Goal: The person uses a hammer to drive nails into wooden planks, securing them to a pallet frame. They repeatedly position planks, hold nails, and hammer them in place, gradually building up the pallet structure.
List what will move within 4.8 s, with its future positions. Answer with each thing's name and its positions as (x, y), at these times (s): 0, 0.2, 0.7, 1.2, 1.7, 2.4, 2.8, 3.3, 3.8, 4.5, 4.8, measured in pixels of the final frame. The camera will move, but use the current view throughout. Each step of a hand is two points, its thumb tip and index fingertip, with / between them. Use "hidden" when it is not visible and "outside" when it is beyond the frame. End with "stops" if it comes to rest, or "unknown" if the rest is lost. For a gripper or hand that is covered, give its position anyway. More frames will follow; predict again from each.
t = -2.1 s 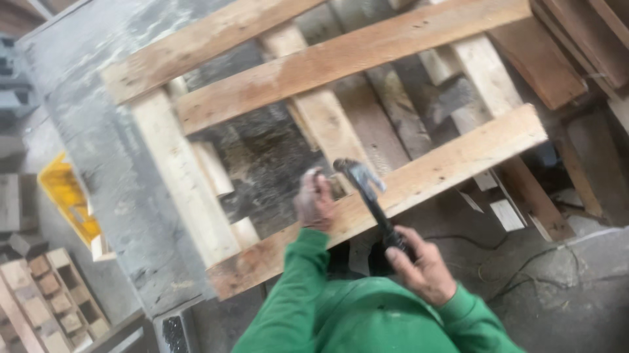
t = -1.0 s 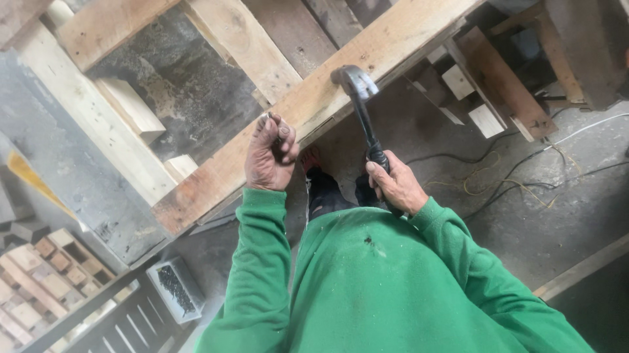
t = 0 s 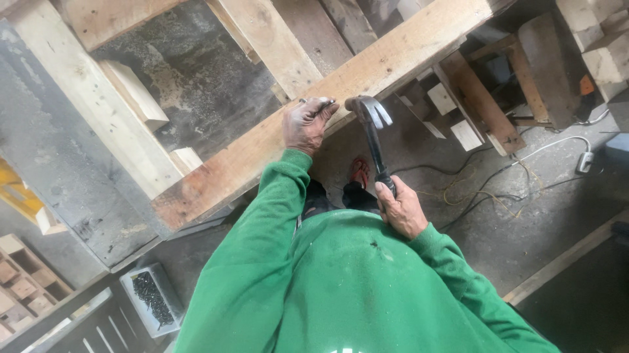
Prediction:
claw hammer with black handle: (375, 149) (374, 147) (373, 146) (368, 150) (445, 9) (403, 128) (382, 138) (602, 203) (615, 132) (398, 159) (373, 157)
left hand: (337, 107)/(332, 101) (338, 108)/(333, 102) (336, 110)/(332, 107) (252, 78)/(252, 86) (269, 77)/(267, 85) (264, 79)/(262, 85) (266, 74)/(263, 83) (260, 77)/(259, 83) (255, 79)/(255, 83) (263, 79)/(259, 86) (262, 74)/(260, 80)
right hand: (377, 184)/(379, 193) (378, 183)/(379, 192) (379, 184)/(382, 194) (374, 185)/(375, 195) (441, 57)/(442, 76) (394, 162)/(397, 167) (377, 173)/(383, 177) (492, 166)/(467, 173) (485, 147)/(471, 158) (388, 186)/(390, 192) (373, 179)/(375, 192)

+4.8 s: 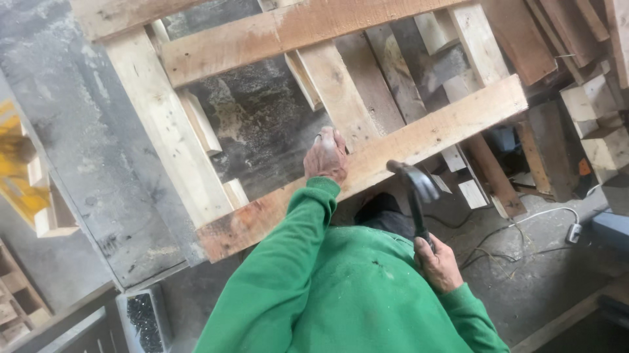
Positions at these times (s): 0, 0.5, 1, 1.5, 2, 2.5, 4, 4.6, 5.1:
claw hammer with black handle: (417, 214) (408, 119) (420, 83) (448, 73) stops
reddish plank with saw marks: (310, 24) (310, 24) (310, 24) (349, 52) (364, 77) (413, 55) stops
tan plank with dark nail holes: (147, 10) (147, 10) (147, 10) (147, 10) (147, 10) outside outside outside outside
handful of dark nails: hidden hidden (319, 94) outside outside hidden hidden hidden hidden
left hand: (338, 130)/(332, 134) (334, 116)/(330, 114) (323, 81)/(319, 84) outside outside outside outside outside outside
right hand: (418, 234)/(417, 246) (453, 128)/(458, 114) (452, 58)/(451, 45) (409, 16)/outside (395, 31)/(384, 18) outside outside outside outside

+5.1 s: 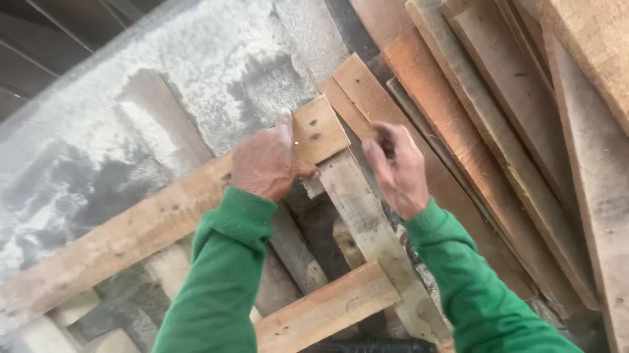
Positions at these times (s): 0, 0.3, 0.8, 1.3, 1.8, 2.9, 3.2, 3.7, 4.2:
tan plank with dark nail holes: (177, 211) (172, 221) (175, 218) (175, 219) (170, 217) (168, 186) stops
handful of dark nails: hidden hidden hidden hidden hidden (283, 278) (286, 290) (284, 292) (300, 313)
left hand: (321, 173)/(283, 121) (322, 182)/(283, 116) (318, 176)/(282, 116) (317, 176)/(281, 118) (315, 166)/(275, 118) (249, 250)/(269, 259) (252, 264)/(270, 262) (284, 269)/(298, 261) (312, 311)/(324, 310)
right hand: (363, 146)/(371, 135) (342, 133)/(342, 124) (339, 135)/(339, 123) (338, 135)/(337, 122) (332, 136)/(335, 125) (329, 327)/(331, 302) (310, 306)/(315, 296) (333, 325)/(346, 326) (312, 313)/(331, 309)

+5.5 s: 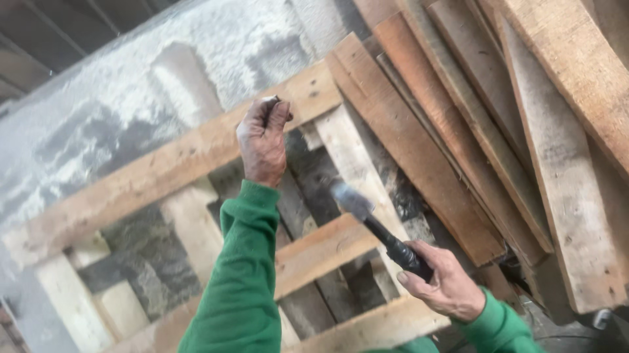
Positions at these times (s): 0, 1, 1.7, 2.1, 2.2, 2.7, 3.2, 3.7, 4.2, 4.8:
claw hammer with black handle: (385, 237) (373, 166) (339, 125) (366, 104) (478, 176) (410, 66) (370, 113) (354, 111) (375, 168) (209, 291)
handful of dark nails: (269, 111) (278, 77) (296, 83) (263, 71) (250, 74) (234, 72) (234, 71) (233, 76) (242, 88) (148, 283)
left hand: (283, 104)/(285, 105) (294, 68)/(294, 71) (315, 78)/(316, 77) (265, 63)/(273, 55) (250, 66)/(258, 60) (233, 63)/(241, 60) (230, 58)/(238, 61) (224, 59)/(242, 59) (219, 84)/(235, 76) (132, 284)/(129, 279)
right hand: (403, 275)/(398, 254) (384, 212)/(387, 199) (364, 175)/(370, 177) (391, 161)/(388, 167) (446, 170)/(426, 166) (431, 144)/(416, 159) (385, 156)/(387, 159) (385, 124)/(381, 134) (398, 203)/(395, 202) (260, 300)/(267, 288)

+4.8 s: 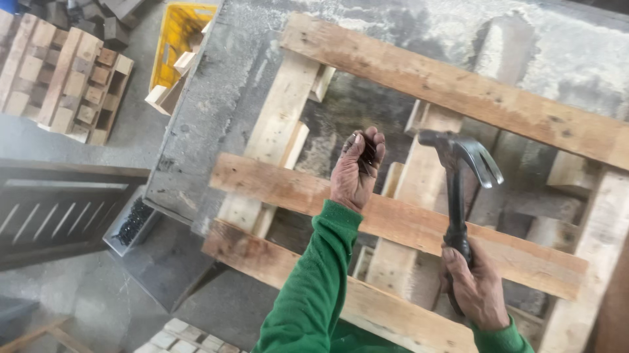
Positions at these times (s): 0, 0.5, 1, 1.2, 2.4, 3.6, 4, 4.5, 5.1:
claw hammer with black handle: (455, 211) (318, 153) (303, 136) (310, 156) (305, 54) (332, 68) (324, 123) (311, 131) (257, 111)
handful of dark nails: (367, 152) (259, 122) (231, 98) (224, 45) (270, 46) (271, 30) (273, 33) (275, 36) (287, 26)
left hand: (356, 140)/(361, 135) (254, 108)/(258, 110) (235, 84)/(240, 85) (235, 41)/(237, 39) (277, 39)/(277, 37) (278, 34)/(285, 41) (279, 38)/(284, 43) (281, 39)/(286, 45) (286, 35)/(288, 37)
right hand: (447, 251)/(442, 248) (321, 163)/(308, 177) (308, 140)/(293, 155) (308, 169)/(298, 190) (295, 89)/(306, 105) (329, 78)/(324, 106) (311, 145)/(319, 154) (331, 148)/(341, 136) (275, 126)/(290, 112)

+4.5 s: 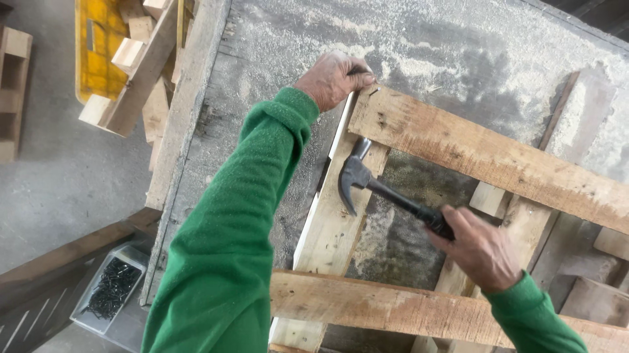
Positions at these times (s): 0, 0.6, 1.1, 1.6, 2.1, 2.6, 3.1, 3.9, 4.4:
claw hammer with black handle: (398, 199) (350, 194) (351, 180) (390, 206) (432, 190) (426, 193) (427, 162) outside outside
handful of dark nails: (356, 71) (375, 59) (370, 54) (365, 63) (362, 81) hidden hidden hidden hidden
left hand: (369, 81)/(370, 85) (376, 75)/(370, 71) (375, 71)/(372, 72) (372, 73)/(372, 72) (377, 77)/(357, 94) (343, 77)/(349, 98) (339, 80)/(348, 99) (335, 76)/(349, 97) (342, 71)/(353, 92)
right hand: (434, 233)/(445, 218) (389, 228)/(399, 202) (388, 221)/(399, 189) (416, 248)/(415, 228) (428, 226)/(429, 231) (427, 229)/(422, 225) (436, 204)/(433, 208) outside outside

